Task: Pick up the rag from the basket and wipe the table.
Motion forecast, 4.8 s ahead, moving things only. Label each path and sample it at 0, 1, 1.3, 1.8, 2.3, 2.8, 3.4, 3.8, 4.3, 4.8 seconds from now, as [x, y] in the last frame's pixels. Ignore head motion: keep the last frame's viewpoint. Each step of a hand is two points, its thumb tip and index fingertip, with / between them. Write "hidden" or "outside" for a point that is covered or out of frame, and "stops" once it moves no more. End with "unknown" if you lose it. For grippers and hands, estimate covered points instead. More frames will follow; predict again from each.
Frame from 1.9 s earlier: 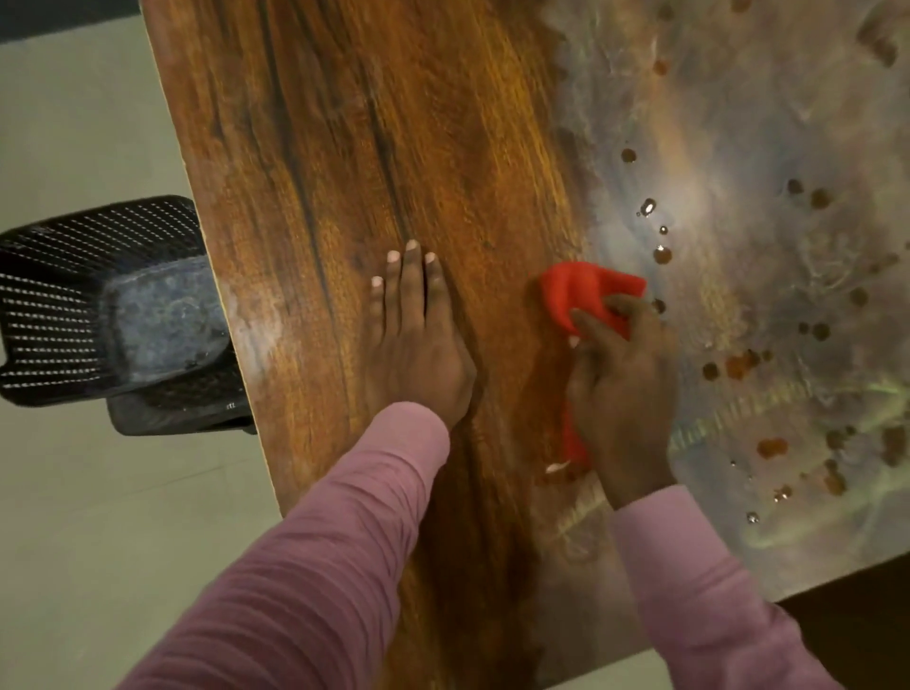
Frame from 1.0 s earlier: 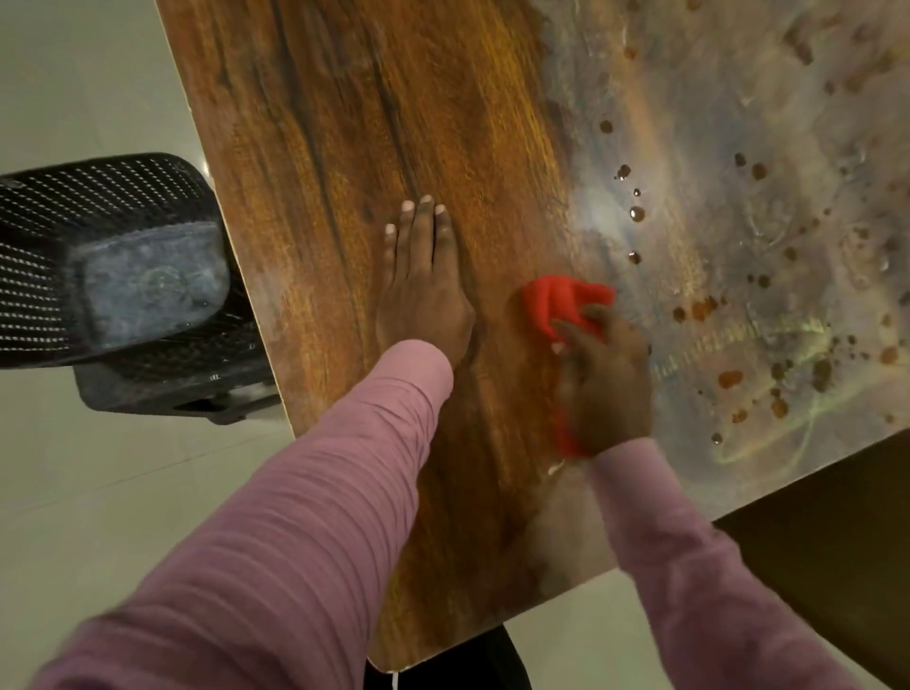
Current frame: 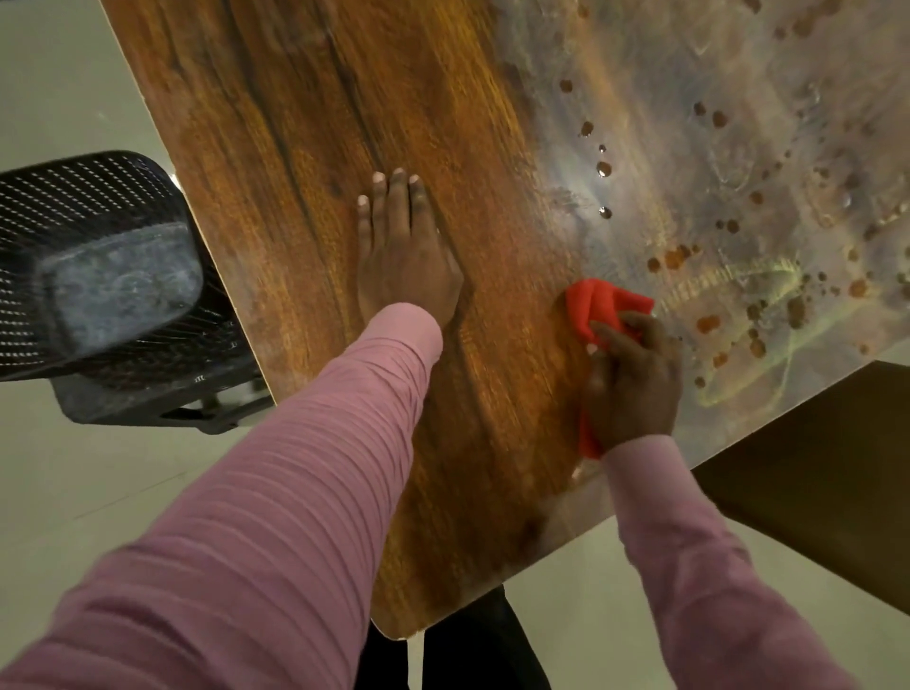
red cloth rag: [601, 313] [621, 400] [511, 538] [478, 581] [481, 559] [521, 506] [604, 449] [627, 441] [641, 382] [661, 333]
left hand: [428, 227]/[404, 173] [454, 388]/[427, 336] [455, 386]/[426, 334] [454, 387]/[427, 336] [456, 388]/[430, 337] [457, 394]/[436, 338] [540, 313]/[509, 270] [534, 311]/[502, 269] stops
right hand: [605, 351]/[599, 324] [626, 440]/[617, 415] [531, 584]/[505, 554] [468, 657]/[442, 616] [481, 638]/[445, 593] [534, 554]/[522, 521] [632, 490]/[609, 461] [654, 488]/[634, 453] [649, 426]/[636, 398] [671, 373]/[662, 349]

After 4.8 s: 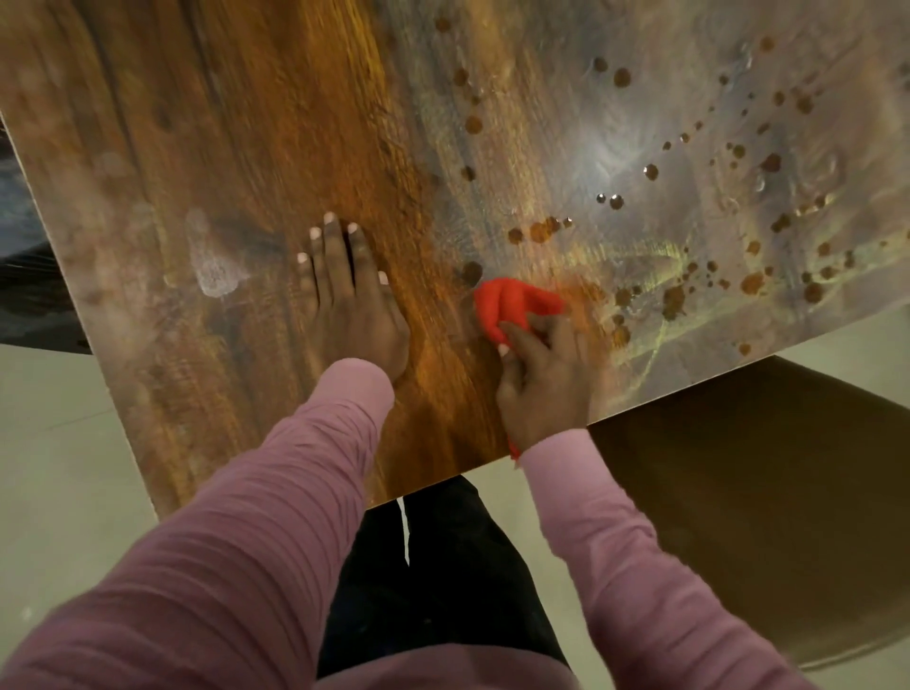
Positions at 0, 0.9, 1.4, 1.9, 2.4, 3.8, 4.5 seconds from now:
red cloth rag: [510, 310] [550, 240] [548, 202] [521, 159] [496, 116] [474, 15] outside
left hand: [371, 274]/[341, 227] [359, 244]/[331, 192] [357, 167]/[330, 116] [358, 168]/[334, 120] [361, 170]/[337, 124] [356, 162]/[338, 127] outside
right hand: [514, 353]/[509, 327] [545, 275]/[546, 247] [544, 231]/[545, 211] [519, 187]/[521, 168] [494, 145]/[493, 127] [470, 40]/[468, 31] [413, 12]/[417, 2]

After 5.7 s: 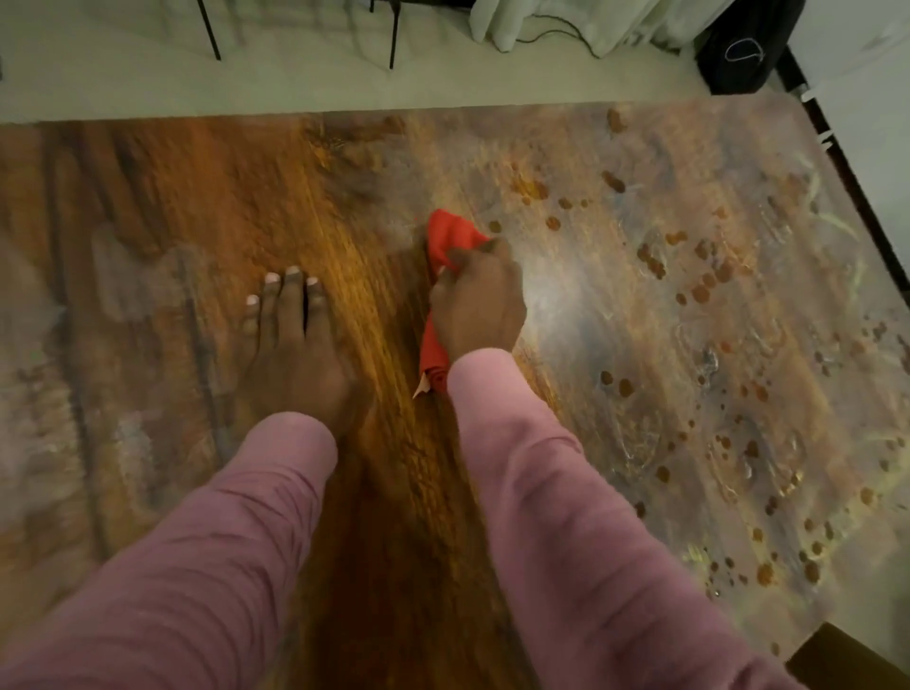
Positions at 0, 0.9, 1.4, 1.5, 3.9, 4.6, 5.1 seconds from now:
red cloth rag: [448, 249] [362, 180] [349, 152] [308, 161] [489, 116] [474, 144] [470, 171]
left hand: [335, 338]/[302, 279] [297, 253]/[277, 219] [300, 229]/[272, 175] [306, 228]/[274, 173] [424, 201]/[405, 157] stops
right hand: [451, 272]/[454, 258] [364, 210]/[363, 192] [349, 190]/[354, 178] [328, 189]/[322, 177] [506, 128]/[497, 113] [489, 159]/[478, 143] [484, 190]/[470, 172]

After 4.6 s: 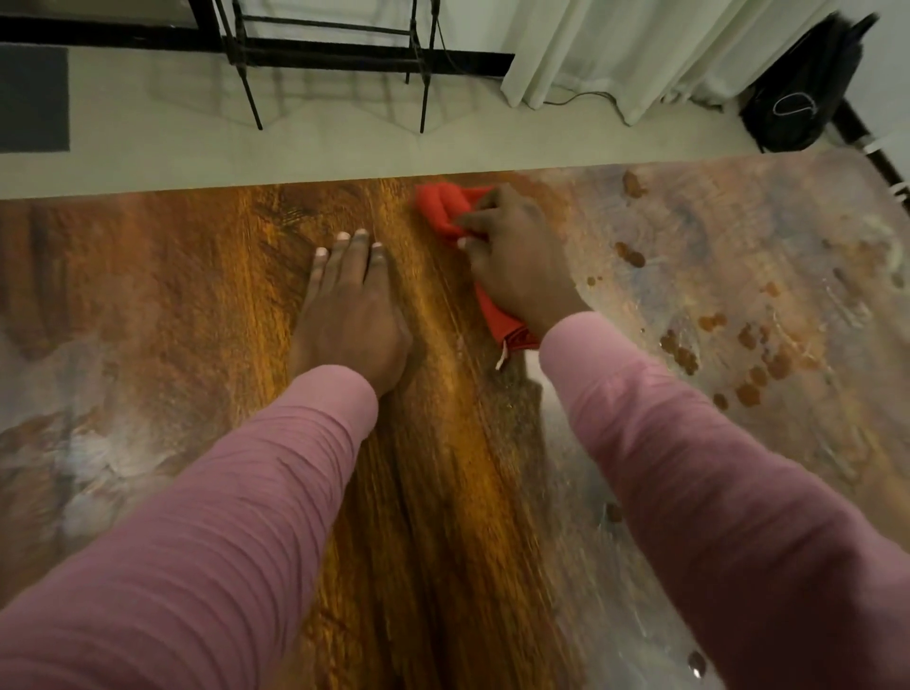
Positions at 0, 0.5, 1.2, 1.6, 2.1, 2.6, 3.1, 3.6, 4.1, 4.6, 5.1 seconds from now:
red cloth rag: [452, 215] [443, 247] [527, 274] [530, 328] [562, 374] [559, 377] [610, 431] [615, 481] [599, 560] [561, 597] [617, 633]
left hand: [382, 285]/[367, 233] [384, 288]/[368, 234] [384, 289]/[369, 237] [383, 290]/[368, 236] [396, 302]/[390, 252] [463, 449]/[453, 369] [455, 442]/[450, 369] [456, 443]/[451, 370] [464, 444]/[452, 370] [518, 643]/[505, 530] [514, 637]/[506, 529]
right hand: [468, 232]/[458, 213] [458, 268]/[444, 247] [538, 289]/[533, 270] [536, 355]/[527, 330] [567, 402]/[556, 375] [567, 406]/[559, 375] [618, 462]/[609, 432] [618, 523]/[611, 490] [602, 611]/[588, 577] [574, 654]/[564, 619] [621, 687]/[611, 646]

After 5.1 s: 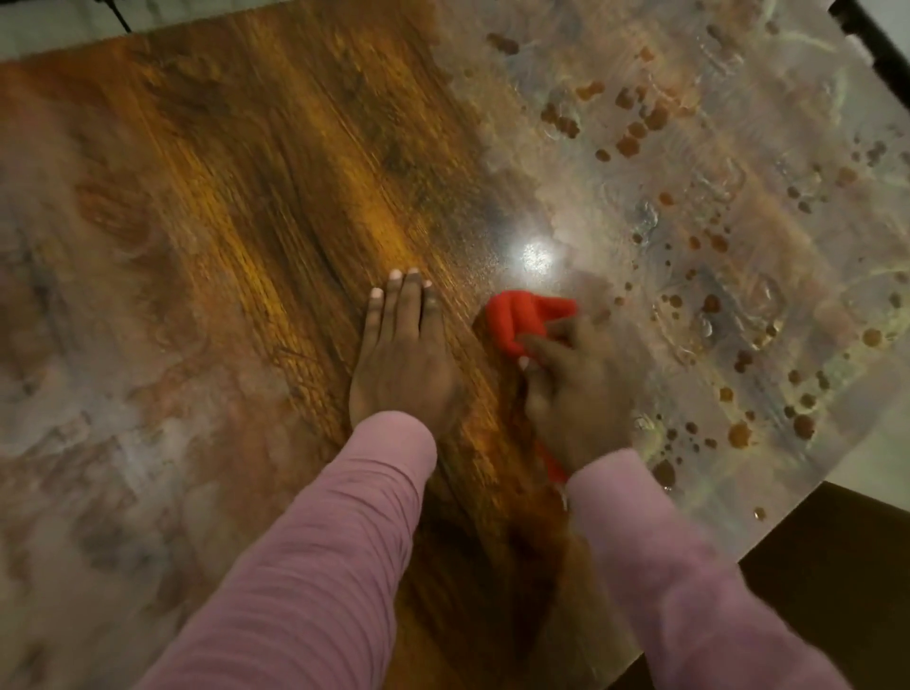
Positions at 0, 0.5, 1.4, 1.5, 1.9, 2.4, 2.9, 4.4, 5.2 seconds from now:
red cloth rag: [522, 324] [520, 377] [571, 403] [521, 459] [610, 430] [710, 528] [754, 550] [659, 472] [634, 394]
left hand: [435, 333]/[420, 271] [442, 334]/[421, 279] [450, 341]/[442, 286] [452, 341]/[446, 287] [471, 360]/[480, 302] [576, 484]/[611, 419] [570, 481]/[606, 424] [568, 470]/[593, 409] [564, 460]/[576, 401]
right hand: [530, 359]/[520, 337] [535, 417]/[519, 394] [582, 446]/[569, 423] [542, 501]/[526, 476] [597, 474]/[601, 442] [685, 551]/[701, 535] [737, 567]/[755, 553] [688, 513]/[671, 491] [661, 432]/[642, 411]

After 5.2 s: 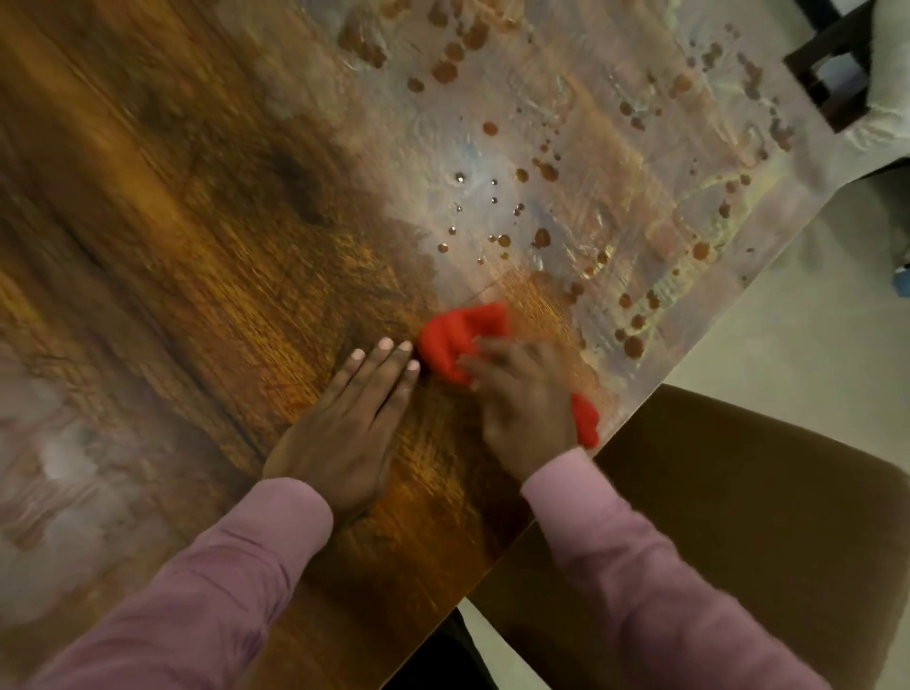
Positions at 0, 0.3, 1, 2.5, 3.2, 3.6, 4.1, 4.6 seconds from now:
red cloth rag: [462, 341] [512, 254] [474, 240] [370, 139] [299, 137] [262, 89] [272, 38] [307, 1]
left hand: [390, 419]/[404, 357] [390, 416]/[403, 356] [374, 351]/[370, 301] [299, 252]/[266, 208] [302, 257]/[266, 203] [308, 264]/[280, 223] [307, 261]/[282, 223] [117, 24]/outside
right hand: [490, 375]/[469, 357] [536, 288]/[521, 269] [494, 274]/[482, 252] [388, 172]/[374, 153] [337, 169]/[317, 152] [291, 119]/[276, 103] [298, 74]/[287, 60] [327, 33]/[313, 17]

